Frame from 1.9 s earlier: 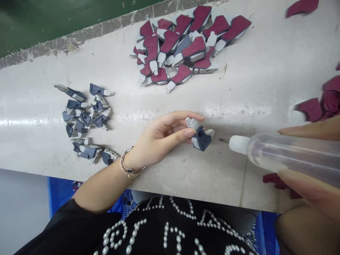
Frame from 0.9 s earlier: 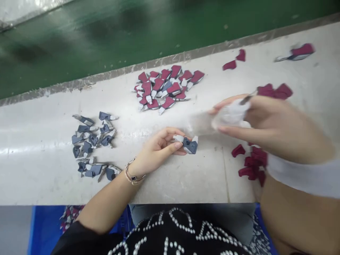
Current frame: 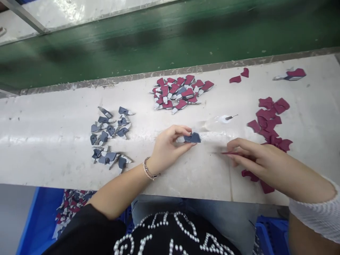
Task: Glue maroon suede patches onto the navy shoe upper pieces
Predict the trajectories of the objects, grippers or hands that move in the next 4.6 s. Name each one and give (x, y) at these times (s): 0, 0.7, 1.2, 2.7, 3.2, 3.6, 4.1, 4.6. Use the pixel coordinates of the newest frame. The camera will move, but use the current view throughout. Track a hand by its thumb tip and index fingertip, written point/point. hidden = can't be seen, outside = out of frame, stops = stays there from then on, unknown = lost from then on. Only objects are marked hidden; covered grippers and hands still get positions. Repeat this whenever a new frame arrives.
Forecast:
navy and grey shoe upper piece: (192, 138) (193, 142) (193, 140) (198, 147) (203, 149) (203, 149) (204, 152) (198, 149)
maroon suede patch: (227, 152) (196, 152) (196, 143) (200, 150) (201, 154) (201, 155) (201, 157) (197, 154)
left hand: (196, 145)/(188, 135) (198, 150)/(195, 132) (199, 149)/(194, 140) (203, 160)/(199, 148) (201, 158)/(201, 146) (203, 161)/(203, 146) stops
right hand: (227, 154)/(227, 156) (199, 151)/(203, 152) (199, 144)/(205, 148) (205, 154)/(202, 145) (204, 153)/(200, 148) (205, 152)/(202, 150) (205, 154)/(203, 154) (201, 149)/(203, 156)

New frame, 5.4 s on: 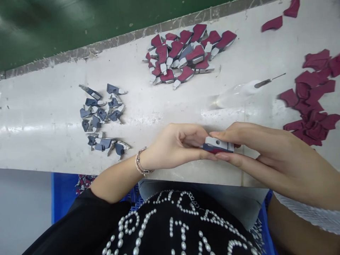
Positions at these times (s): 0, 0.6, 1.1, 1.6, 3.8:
navy and grey shoe upper piece: (218, 145) (225, 174) hidden hidden (141, 80)
maroon suede patch: (217, 151) hidden hidden hidden (139, 76)
navy and grey shoe upper piece: (114, 89) (114, 89) (114, 89) (114, 89) (204, 122)
left hand: (219, 161)/(213, 149) (229, 178)/(212, 164) unknown
right hand: (219, 151)/(208, 146) (214, 172)/(214, 164) unknown

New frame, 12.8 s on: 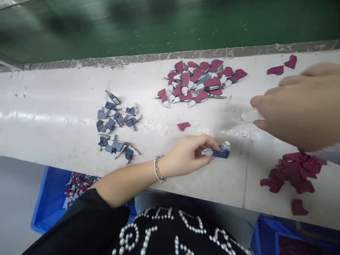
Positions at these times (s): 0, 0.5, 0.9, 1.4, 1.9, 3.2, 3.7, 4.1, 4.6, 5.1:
clear glue bottle with needle tip: (251, 115) (259, 108) stops
navy and grey shoe upper piece: (219, 151) (216, 156) (213, 152) (210, 140) (209, 139) (213, 148) (214, 146) (216, 147) (218, 158) (214, 157)
maroon suede patch: (184, 126) (184, 126) (189, 127) (213, 151) (210, 142) (214, 152) (215, 151) (217, 152) (219, 164) (197, 128)
left hand: (214, 158)/(219, 153) (217, 162)/(220, 149) (213, 160)/(212, 149) (214, 149)/(214, 127) (216, 153)/(208, 139) (218, 163)/(218, 148) (219, 161)/(219, 145) (220, 163)/(222, 143) (221, 169)/(220, 161) (218, 166)/(214, 157)

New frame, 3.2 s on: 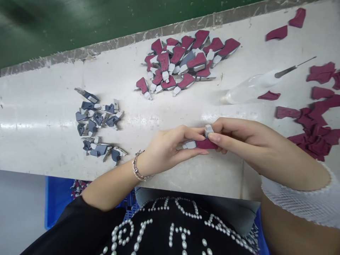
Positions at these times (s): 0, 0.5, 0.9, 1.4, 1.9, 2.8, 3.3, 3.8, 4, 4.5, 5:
clear glue bottle with needle tip: (252, 87) (252, 87) (252, 87) (252, 87) (252, 87) (241, 91) (284, 91) hidden hidden hidden (278, 142)
navy and grey shoe upper piece: (202, 140) (202, 139) (205, 139) (208, 152) (205, 150) (145, 70) (142, 74) stops
maroon suede patch: (205, 145) (205, 143) (208, 144) (209, 158) (183, 119) (149, 69) (139, 72) stops
navy and grey shoe upper piece: (88, 96) (88, 96) (88, 96) (88, 96) (88, 96) (88, 96) (89, 97) (125, 105) (180, 114) (205, 146) (204, 143)
left hand: (207, 158)/(205, 142) (207, 156)/(205, 138) (209, 158)/(210, 135) (209, 165)/(208, 156) (208, 161)/(204, 151) (149, 75)/(138, 70) (95, 92)/(90, 94) (122, 86)/(121, 87) (183, 102)/(182, 109) (210, 162)/(206, 137) (207, 156)/(205, 140)
right hand: (206, 134)/(220, 148) (207, 138)/(219, 154) (210, 148)/(223, 158) (215, 163)/(219, 164) (210, 156)/(219, 162) (231, 99)/(240, 84) (269, 96)/(279, 82) outside/(327, 108) unknown

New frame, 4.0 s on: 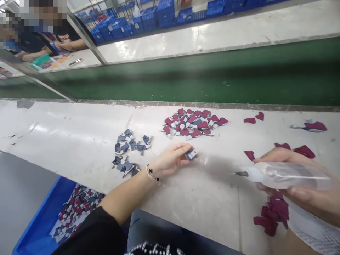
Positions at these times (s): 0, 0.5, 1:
clear glue bottle with needle tip: (290, 176) (244, 169) (231, 173)
navy and grey shoe upper piece: (191, 154) (207, 180) (206, 179)
left hand: (195, 147)/(193, 150) (210, 193)/(208, 174) (207, 189)/(207, 176)
right hand: (275, 180)/(261, 167) (239, 187)/(243, 172) (227, 187)/(232, 174)

